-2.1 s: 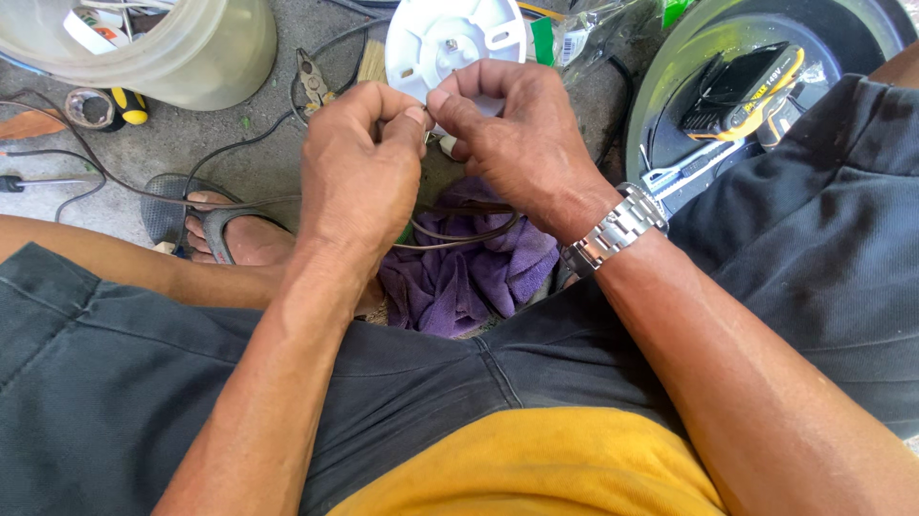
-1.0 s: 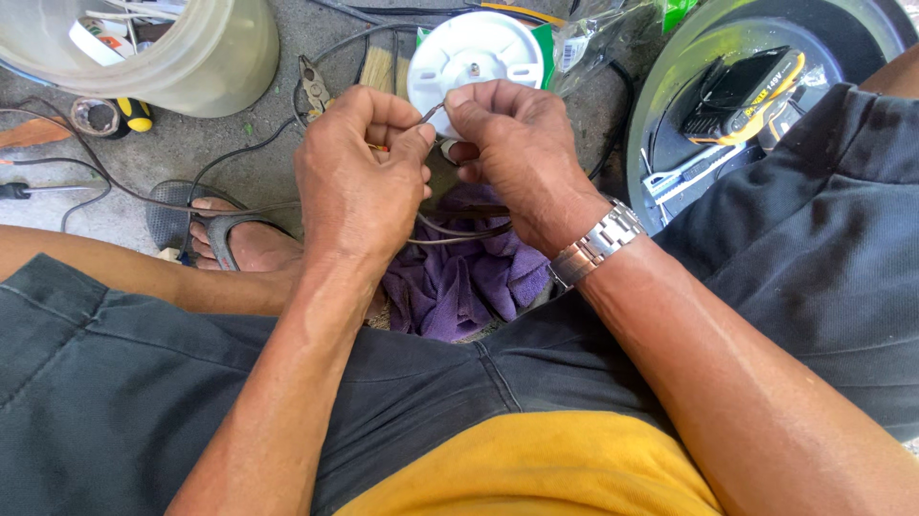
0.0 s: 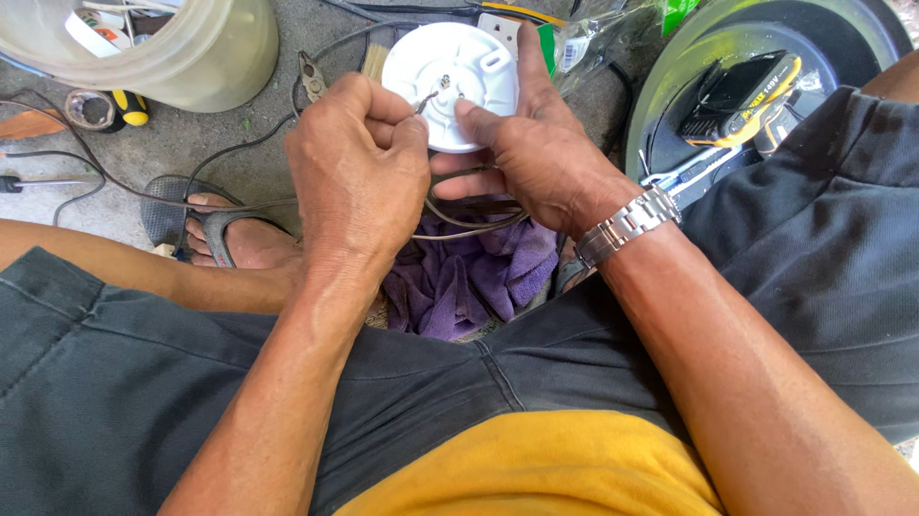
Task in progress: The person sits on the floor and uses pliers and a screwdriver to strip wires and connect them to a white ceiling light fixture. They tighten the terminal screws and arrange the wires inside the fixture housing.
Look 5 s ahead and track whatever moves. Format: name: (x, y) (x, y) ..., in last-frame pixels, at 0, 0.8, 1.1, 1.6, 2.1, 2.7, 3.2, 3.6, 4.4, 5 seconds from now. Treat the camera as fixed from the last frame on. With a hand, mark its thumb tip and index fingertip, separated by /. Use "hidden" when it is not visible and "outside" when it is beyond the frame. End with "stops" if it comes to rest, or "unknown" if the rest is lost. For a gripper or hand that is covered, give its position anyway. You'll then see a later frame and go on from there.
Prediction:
right hand: (460, 106)/(530, 24) (489, 96)/(461, 82) (489, 97)/(458, 87) (491, 94)/(458, 86) (490, 99)/(462, 86) (492, 93)/(462, 78) (489, 90)/(461, 76) (483, 92)/(459, 63) (476, 95)/(463, 65) (475, 90)/(459, 68)

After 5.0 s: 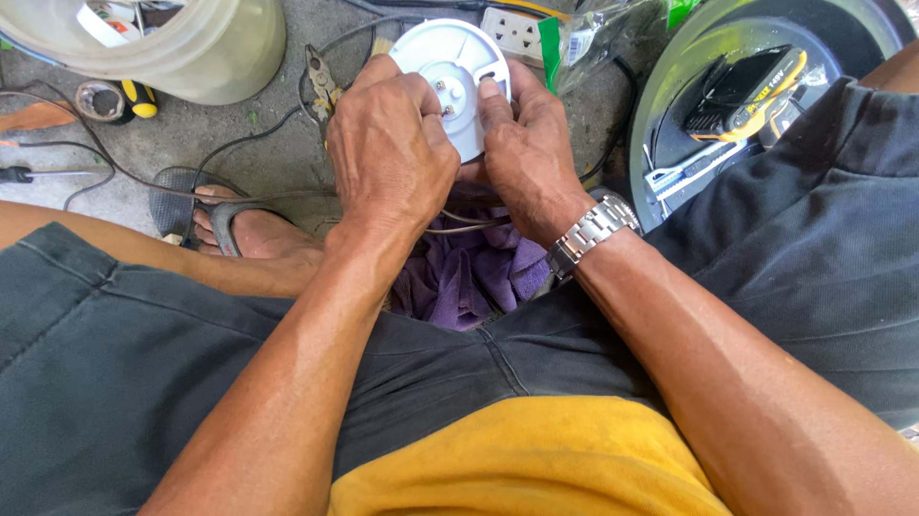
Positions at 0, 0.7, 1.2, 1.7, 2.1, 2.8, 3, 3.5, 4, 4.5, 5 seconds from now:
white round light fixture: (451, 87) (453, 78) (453, 71) (454, 76) (455, 71) (457, 69) (461, 77) (467, 83) (468, 77) (463, 69) (452, 37)
brown electrical cord: (462, 228) (464, 220) (467, 214) (464, 219) (468, 216) (464, 207) (468, 208) (466, 209) (468, 211) (469, 205) (462, 201)
left hand: (430, 116)/(431, 120) (436, 103)/(432, 105) (433, 101)/(426, 104) (437, 103)/(435, 103) (442, 99)/(433, 100) (436, 105)/(429, 93) (435, 94)/(430, 95) (449, 111)/(444, 103) (462, 127)/(435, 92) (445, 112)/(432, 85) (446, 87)/(435, 76)
right hand: (485, 82)/(469, 61) (470, 96)/(475, 55) (471, 102)/(478, 55) (466, 103)/(477, 49) (466, 105)/(472, 53) (475, 100)/(484, 54) (477, 106)/(480, 68) (481, 104)/(480, 62) (476, 97)/(477, 55) (475, 97)/(479, 51) (479, 75)/(490, 13)

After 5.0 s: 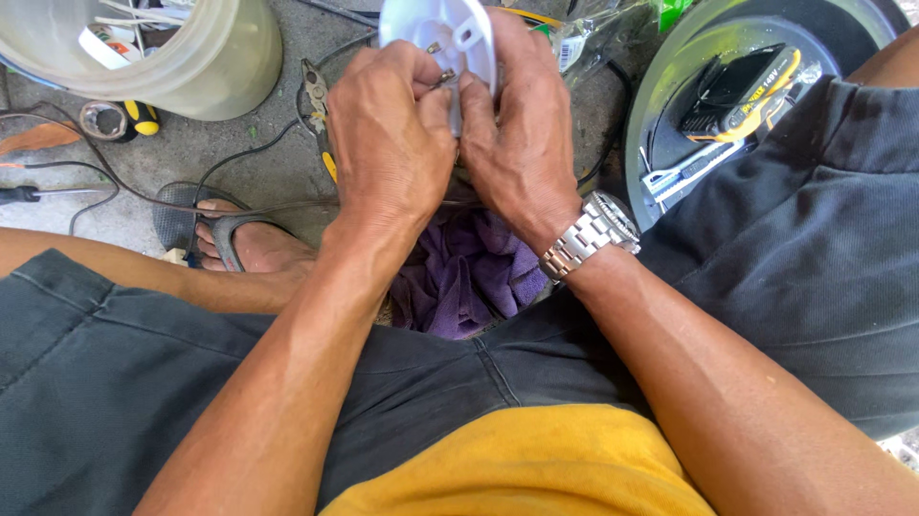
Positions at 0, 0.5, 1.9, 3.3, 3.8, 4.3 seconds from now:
white round light fixture: (442, 40) (450, 54) (487, 74) (455, 103) (451, 112) (450, 114)
brown electrical cord: (459, 204) (458, 210) (462, 213) (448, 216) (449, 223) (435, 206)
left hand: (439, 91)/(427, 80) (425, 96)/(419, 88) (420, 89)/(429, 94) (416, 107)/(422, 117) (426, 116)/(425, 118) (407, 112)/(421, 100)
right hand: (471, 77)/(480, 14) (475, 74)/(490, 13) (515, 97)/(528, 37) (471, 73)/(467, 105) (452, 115)/(462, 144) (469, 114)/(470, 129)

